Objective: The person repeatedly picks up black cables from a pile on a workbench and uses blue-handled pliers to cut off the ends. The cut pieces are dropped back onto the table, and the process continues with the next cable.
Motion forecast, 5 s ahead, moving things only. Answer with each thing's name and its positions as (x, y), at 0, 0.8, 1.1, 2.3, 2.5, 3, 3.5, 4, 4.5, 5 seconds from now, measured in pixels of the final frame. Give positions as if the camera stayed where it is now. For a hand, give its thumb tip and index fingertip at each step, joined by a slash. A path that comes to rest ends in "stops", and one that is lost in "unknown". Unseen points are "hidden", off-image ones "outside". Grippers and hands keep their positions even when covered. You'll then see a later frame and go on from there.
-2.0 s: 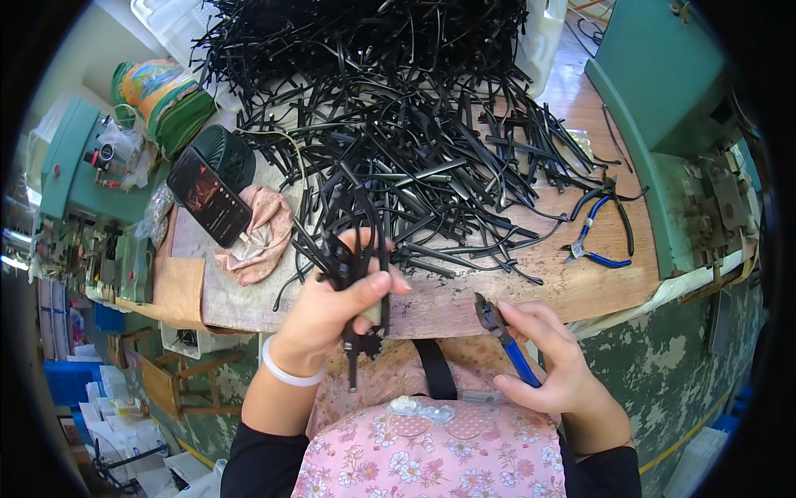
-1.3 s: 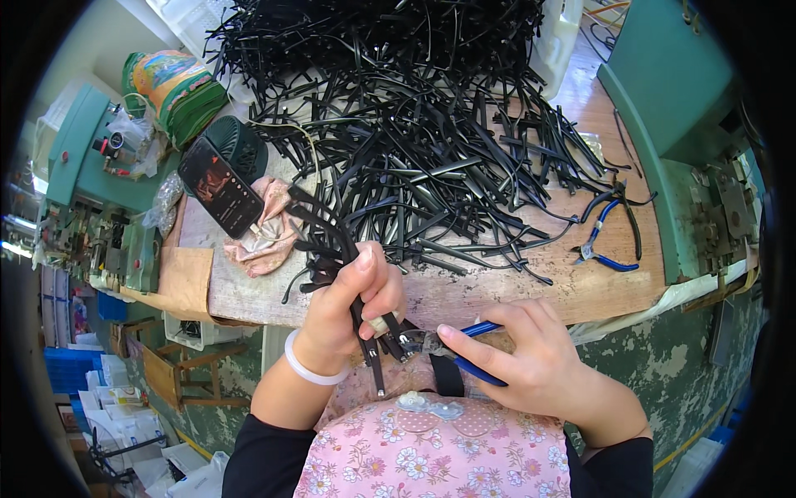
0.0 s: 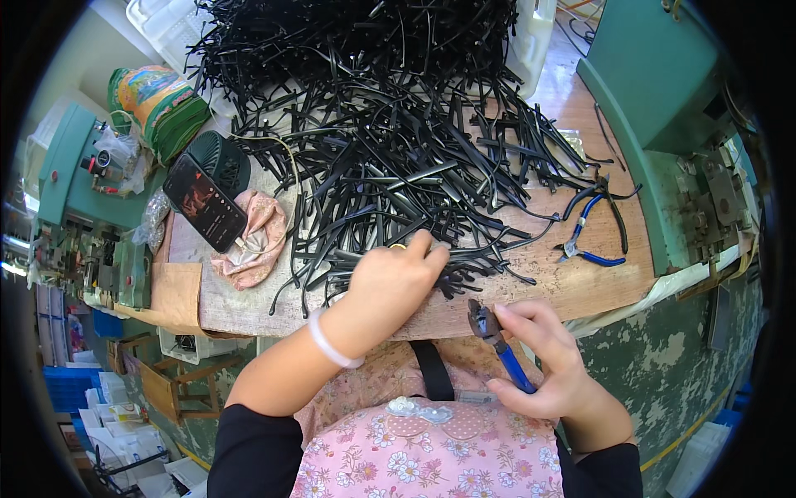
blue-handled cutting pliers: (500, 344) (436, 345) (443, 339) (496, 350) (505, 345) (484, 324) (453, 337) (439, 348) (446, 341) (489, 370)
thick bundle of black plastic strips: (404, 268) (339, 288) (331, 314) (403, 281) (349, 263) (361, 285) (341, 297) (339, 304) (325, 372) (376, 268)
left hand: (422, 271)/(426, 262) (337, 241)/(345, 301) (310, 269)/(338, 317) (403, 281)/(419, 260) (390, 262)/(406, 236) (407, 295)/(399, 242) (363, 263)/(367, 277) (375, 282)/(353, 296) (342, 347)/(335, 348) (419, 269)/(414, 268)
right hand: (491, 385)/(490, 313) (467, 368)/(430, 332) (471, 365)/(432, 331) (498, 386)/(488, 327) (506, 384)/(499, 318) (491, 364)/(483, 305) (472, 367)/(447, 323) (472, 368)/(436, 337) (475, 370)/(441, 326) (487, 411)/(473, 340)

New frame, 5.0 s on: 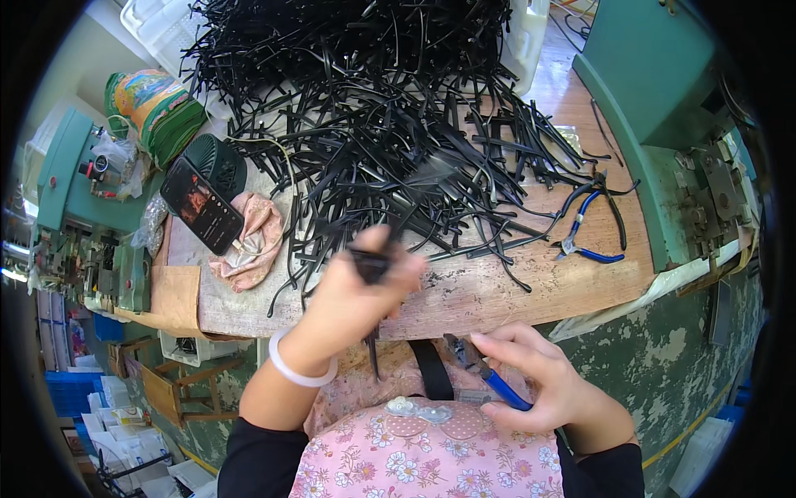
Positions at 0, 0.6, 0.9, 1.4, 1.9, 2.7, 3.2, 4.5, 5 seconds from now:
blue-handled cutting pliers: (485, 370) (496, 348) (432, 345) (437, 345) (440, 347) (484, 341) (456, 343) (481, 363) (484, 357)
thick bundle of black plastic strips: (371, 268) (354, 239) (332, 288) (299, 342) (302, 334) (303, 294) (334, 298) (313, 314) (380, 261)
left hand: (413, 269)/(409, 267) (393, 246)/(384, 246) (344, 255)/(342, 290) (301, 331)/(329, 338) (302, 319)/(332, 334) (352, 291)/(359, 275) (333, 268)/(357, 302) (266, 270)/(306, 306) (396, 274)/(402, 246)
right hand: (484, 411)/(469, 340) (493, 387)/(484, 323) (458, 372)/(423, 333) (465, 372)/(428, 333) (464, 380)/(430, 330) (484, 387)/(474, 313) (470, 374)/(445, 327) (479, 405)/(457, 332) (486, 404)/(470, 331)

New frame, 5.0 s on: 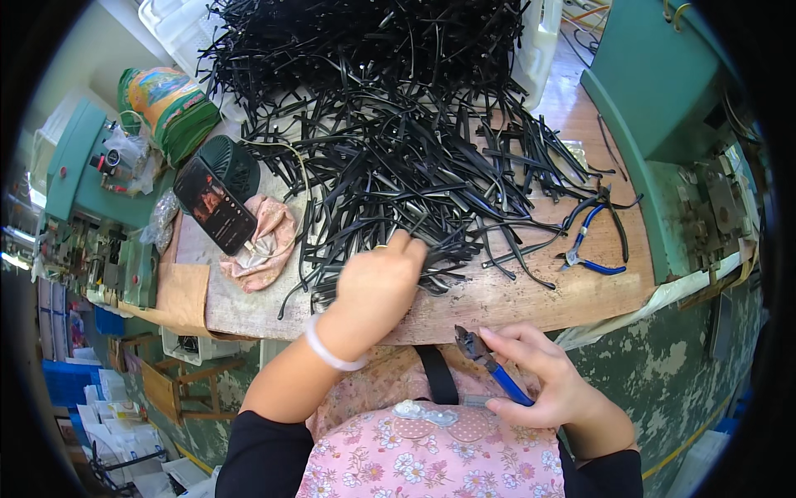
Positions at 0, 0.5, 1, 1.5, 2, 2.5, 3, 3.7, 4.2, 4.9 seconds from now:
blue-handled cutting pliers: (490, 361) (463, 318) (558, 258) (450, 353) (446, 354) (448, 354) (526, 280) (563, 361) (533, 382) (615, 401)
thick bundle of black plastic strips: (392, 268) (341, 264) (431, 341) (325, 288) (307, 342) (310, 349) (270, 365) hidden hidden hidden
left hand: (407, 280)/(413, 254) (367, 241)/(372, 232) (441, 343)/(465, 335) (337, 268)/(342, 298) (318, 338)/(324, 336) (318, 338)/(335, 344) (242, 323)/(255, 326) (358, 372)/(364, 359) (466, 358)/(479, 355) (472, 396)/(503, 368)
right hand: (490, 407)/(478, 336) (468, 364)/(463, 296) (564, 288)/(555, 246) (469, 380)/(444, 336) (467, 381)/(435, 343) (470, 383)/(437, 339) (528, 362)/(480, 276) (525, 448)/(486, 379) (485, 438)/(471, 368) (537, 493)/(554, 416)

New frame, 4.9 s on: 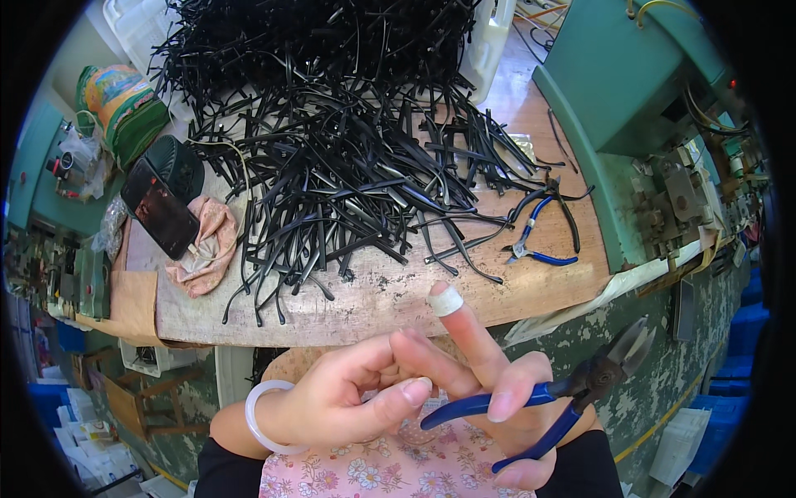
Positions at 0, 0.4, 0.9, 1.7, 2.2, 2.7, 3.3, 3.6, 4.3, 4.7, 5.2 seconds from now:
blue-handled cutting pliers: (570, 393) (555, 412) (436, 356) (511, 277) (467, 277) (415, 320) (368, 361) (370, 362) (375, 356) (394, 368) (445, 310)
small bunch of black plastic strips: hidden hidden hidden hidden hidden hidden (268, 285) (268, 290) (233, 322) (247, 296) (346, 262)
left hand: (412, 395)/(445, 365) (414, 397)/(445, 374) (390, 324)/(398, 327) (383, 211)/(388, 224) (333, 289)/(330, 268) (313, 246)/(327, 275) (281, 278)/(290, 333) (265, 282)/(285, 333) (231, 311)/(275, 343) (246, 287)/(284, 330) (357, 271)/(374, 248)
right hand: (497, 492)/(501, 414) (477, 488)/(474, 421) (415, 405)/(425, 294) (495, 321)/(490, 257) (472, 299)/(453, 265) (409, 370)/(411, 305) (404, 386)/(354, 351) (407, 385)/(360, 355) (402, 382)/(359, 343) (399, 394)/(369, 344) (437, 363)/(430, 287)

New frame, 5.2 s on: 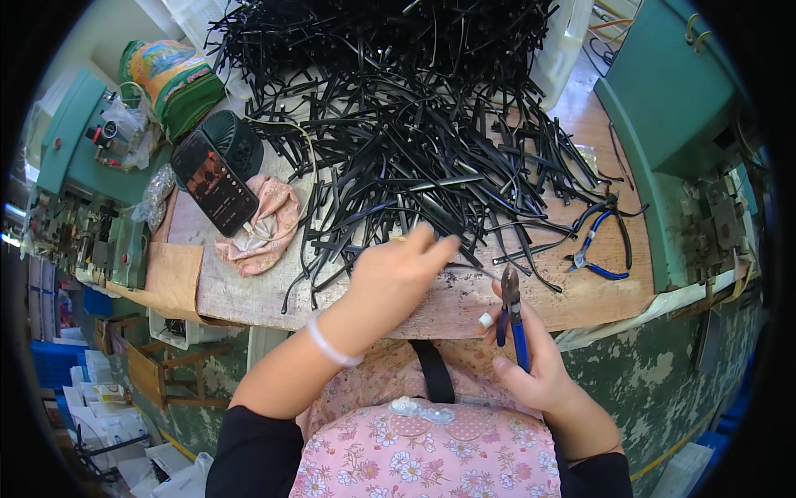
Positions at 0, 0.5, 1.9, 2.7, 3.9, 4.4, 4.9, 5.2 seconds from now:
blue-handled cutting pliers: (511, 312) (522, 293) (438, 350) (444, 342) (443, 348) (446, 347) (474, 344) (480, 348)
small bunch of black plastic strips: (417, 255) (357, 266) (347, 278) (324, 300) (354, 264) (319, 363) (369, 236) (403, 189)
left hand: (426, 265)/(447, 245) (407, 278)/(401, 265) (370, 265)/(367, 317) (342, 277)/(364, 319) (372, 249)/(375, 309) (323, 351)/(357, 340) (389, 210)/(406, 224) (399, 182)/(414, 162)
right hand: (496, 365)/(499, 288) (520, 348)/(498, 285) (464, 375)/(433, 340) (461, 375)/(442, 326) (467, 376)/(437, 334) (463, 381)/(435, 329) (479, 375)/(469, 324) (483, 377)/(475, 326)

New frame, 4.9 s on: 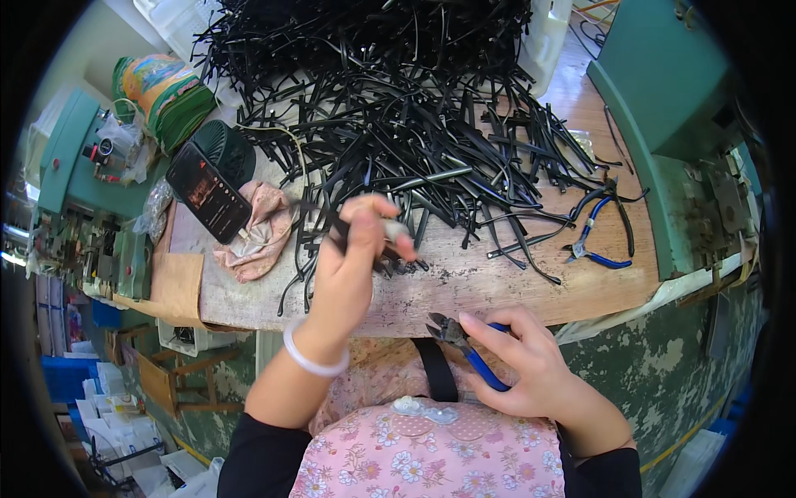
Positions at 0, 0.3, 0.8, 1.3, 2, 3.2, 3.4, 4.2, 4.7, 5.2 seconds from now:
blue-handled cutting pliers: (469, 342) (475, 346) (488, 325) (452, 337) (446, 342) (467, 323) (463, 327) (457, 339) (470, 334) (468, 352)
small bunch of black plastic strips: (354, 237) (391, 187) (396, 185) (339, 249) (308, 367) (352, 256) (349, 260) (309, 342) (330, 279) (398, 199)
left hand: (373, 209)/(393, 222) (387, 179)/(400, 158) (388, 179)/(409, 164) (363, 228)/(359, 282) (317, 344)/(346, 339) (392, 259)/(371, 201) (382, 258)/(396, 224) (309, 321)/(352, 338) (332, 242)/(380, 266) (407, 205)/(401, 193)
right hand: (476, 373)/(461, 321) (480, 375)/(467, 324) (482, 371)/(482, 296) (469, 369)/(444, 322) (471, 377)/(441, 327) (476, 356)/(463, 304) (474, 359)/(456, 311) (480, 372)/(448, 326) (481, 375)/(461, 319) (479, 388)/(461, 333)

